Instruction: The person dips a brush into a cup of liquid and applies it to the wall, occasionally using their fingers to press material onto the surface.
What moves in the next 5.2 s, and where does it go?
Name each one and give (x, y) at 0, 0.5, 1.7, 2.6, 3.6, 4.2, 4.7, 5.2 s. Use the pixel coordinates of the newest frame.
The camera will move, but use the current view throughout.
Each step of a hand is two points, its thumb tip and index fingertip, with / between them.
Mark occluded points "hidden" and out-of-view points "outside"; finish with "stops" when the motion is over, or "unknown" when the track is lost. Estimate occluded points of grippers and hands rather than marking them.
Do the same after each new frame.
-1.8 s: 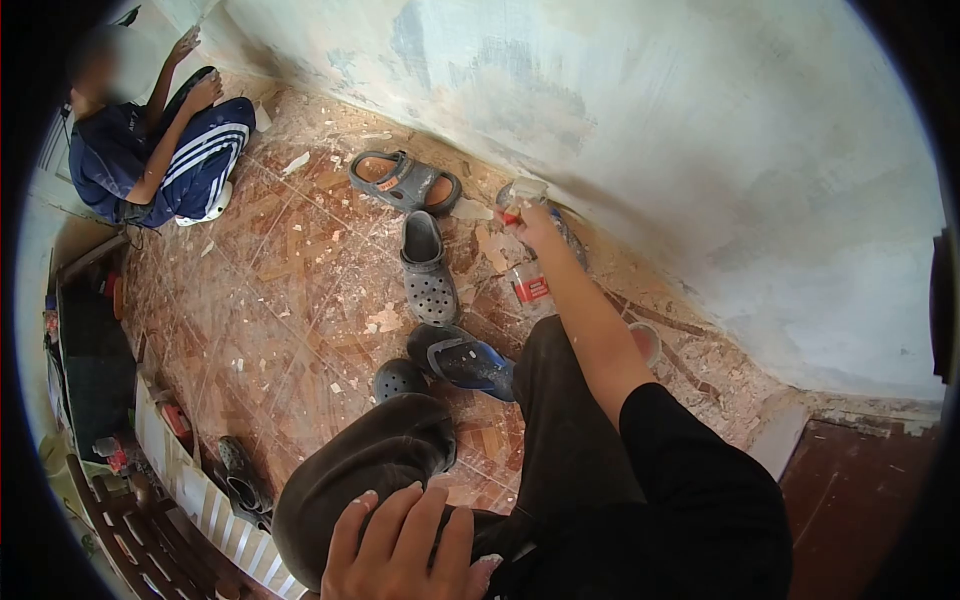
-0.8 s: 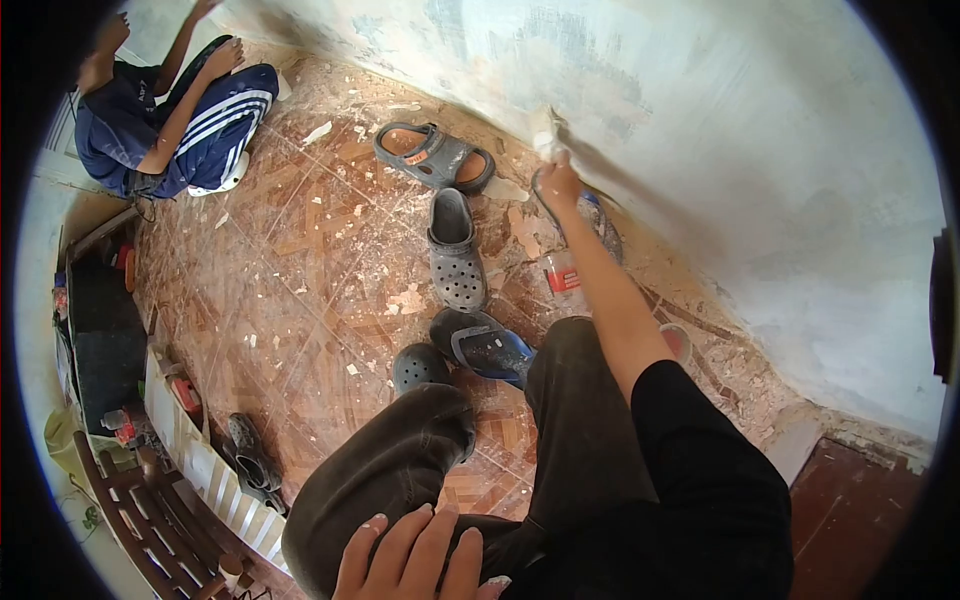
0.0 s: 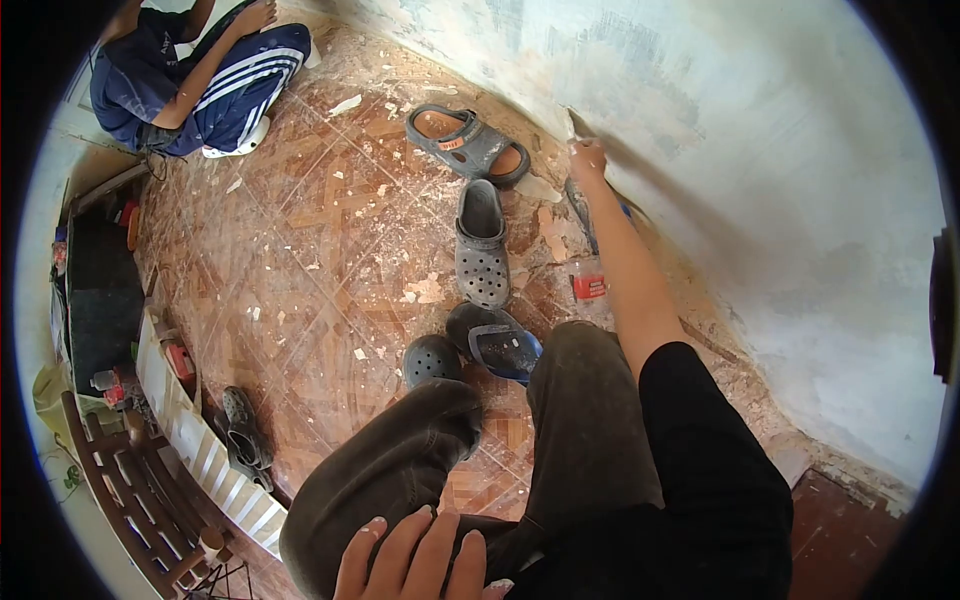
paintbrush with red-tipped handle: (574, 132) (554, 128) (607, 134) (761, 344) (841, 487) (896, 482) (892, 475) (901, 462)
right hand: (567, 143)/(579, 146) (555, 152)/(567, 153) (606, 163)/(620, 164) (768, 360)/(751, 368) (821, 514)/(839, 514) (879, 496)/(877, 505) (877, 485)/(875, 488) (887, 477)/(884, 481)

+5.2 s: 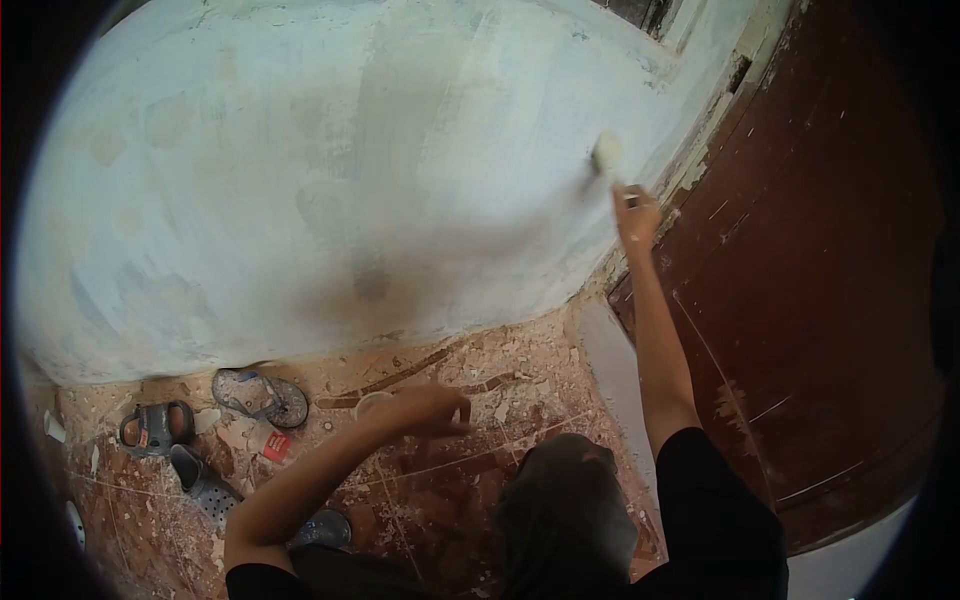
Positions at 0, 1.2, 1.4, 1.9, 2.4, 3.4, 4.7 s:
paintbrush with red-tipped handle: (612, 165) (377, 414) (378, 418) (379, 417) (378, 420) (373, 419) (369, 417)
left hand: (467, 429)/(459, 418) (349, 466)/(343, 470) (354, 442)/(354, 446) (360, 427)/(363, 435) (359, 429)/(363, 434) (366, 429)/(365, 434) (364, 432)/(355, 409)
right hand: (621, 189)/(629, 194) (380, 411)/(377, 405) (380, 417)/(374, 410) stops

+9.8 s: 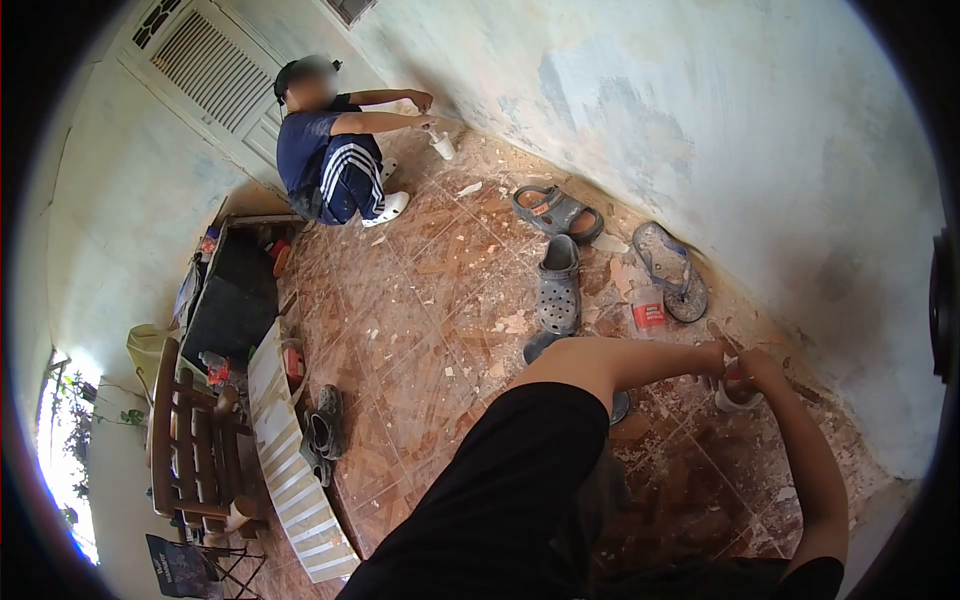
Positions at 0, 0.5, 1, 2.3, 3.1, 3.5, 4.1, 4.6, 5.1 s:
left hand: (718, 380)/(731, 359) (733, 385)/(724, 372) (736, 379)/(724, 369) (727, 385)/(713, 380) (726, 385)/(714, 382) (726, 390)/(715, 388) (733, 385)/(722, 382) (738, 385)/(725, 380) (723, 384)/(721, 372)
right hand: (735, 390)/(743, 373) (754, 381)/(758, 362) unknown

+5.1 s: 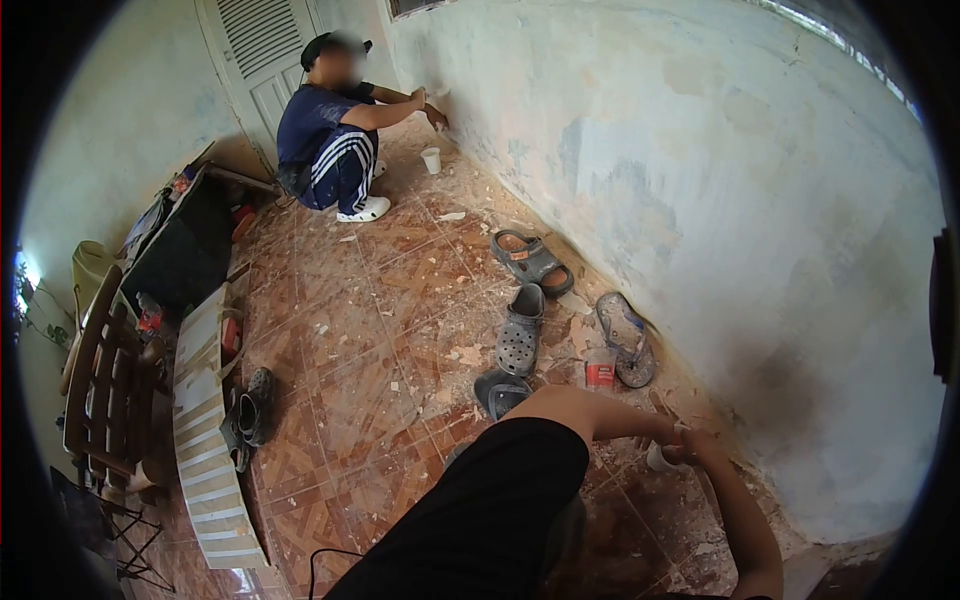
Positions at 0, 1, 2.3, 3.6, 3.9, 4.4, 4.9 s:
paintbrush with red-tipped handle: (675, 451) (673, 448) (671, 448) (685, 446) (699, 444) (709, 442) (708, 442)
left hand: (661, 444)/(660, 434) (657, 435)/(659, 424) (640, 444)/(660, 421) (668, 447)/(673, 436) (671, 444)/(677, 432) (666, 437)/(663, 436) (678, 418)/(671, 412)
right hand: (670, 452)/(683, 443) (666, 450)/(673, 440) (666, 452)/(672, 439) (692, 448)/(695, 439) (709, 444)/(717, 439) (728, 434)/(733, 442) (729, 439)/(734, 450)

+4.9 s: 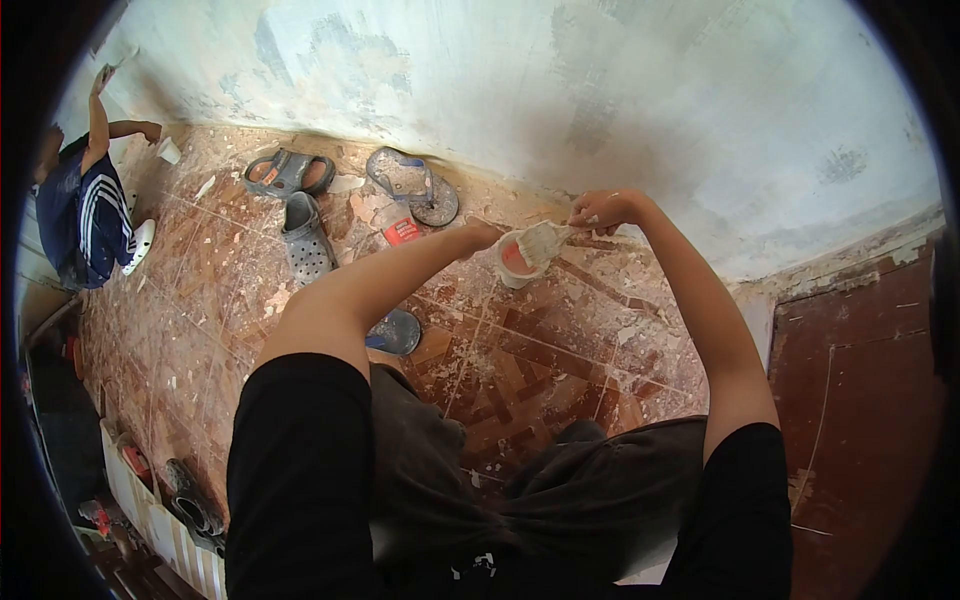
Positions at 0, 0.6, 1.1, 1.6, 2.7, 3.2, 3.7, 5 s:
paintbrush with red-tipped handle: (550, 237) (565, 230) (751, 176) (854, 189) (822, 223) (785, 237) (817, 222) (906, 176)
left hand: (506, 230)/(497, 227) (506, 235)/(501, 237) (464, 242)/(461, 234) (463, 250)/(458, 239) (462, 256)/(459, 243) (464, 255)/(462, 242) (468, 253)/(465, 240) (470, 249)/(467, 235)
right hand: (572, 223)/(585, 232) (596, 216)/(606, 219) (780, 217)/(767, 220) (851, 218)/(835, 213) (818, 248)/(802, 246) (793, 251)/(778, 255) (821, 240)/(804, 243) (904, 216)/(916, 198)

